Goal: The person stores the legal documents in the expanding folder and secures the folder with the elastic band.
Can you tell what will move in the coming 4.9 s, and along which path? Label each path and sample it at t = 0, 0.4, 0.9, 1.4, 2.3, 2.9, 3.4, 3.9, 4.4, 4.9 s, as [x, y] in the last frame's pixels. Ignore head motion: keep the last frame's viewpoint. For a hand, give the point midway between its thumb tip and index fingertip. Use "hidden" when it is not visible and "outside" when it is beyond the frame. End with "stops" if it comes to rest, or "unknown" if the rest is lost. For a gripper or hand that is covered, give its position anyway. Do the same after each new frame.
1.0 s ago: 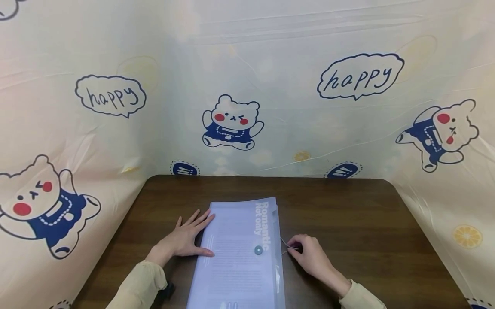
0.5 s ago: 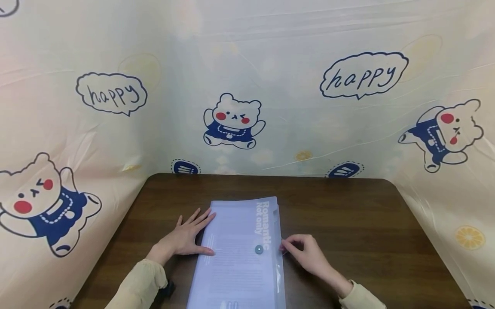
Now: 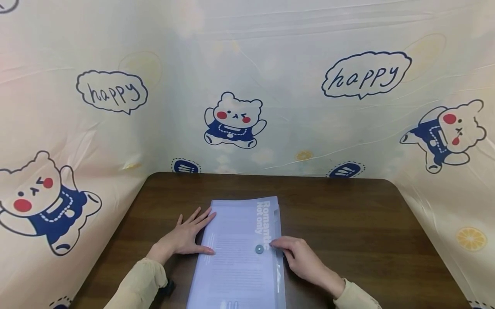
dark elastic cord loop: [275, 245] [269, 241] [266, 237] [262, 237] hidden hidden hidden hidden hidden hidden
right hand: [268, 248] [263, 247] [257, 247] [254, 244] [248, 245] [256, 247] [255, 249] [250, 247] [239, 251] [243, 254]

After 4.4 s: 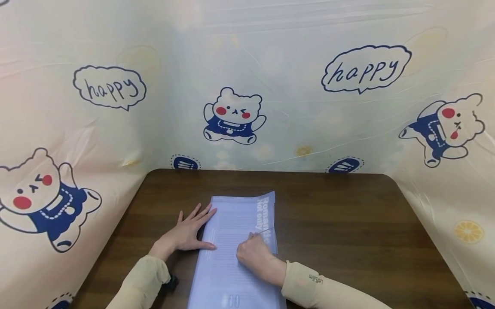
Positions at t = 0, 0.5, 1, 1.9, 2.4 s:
right hand: [240, 247] [243, 249] [259, 243] [269, 243] [273, 248]

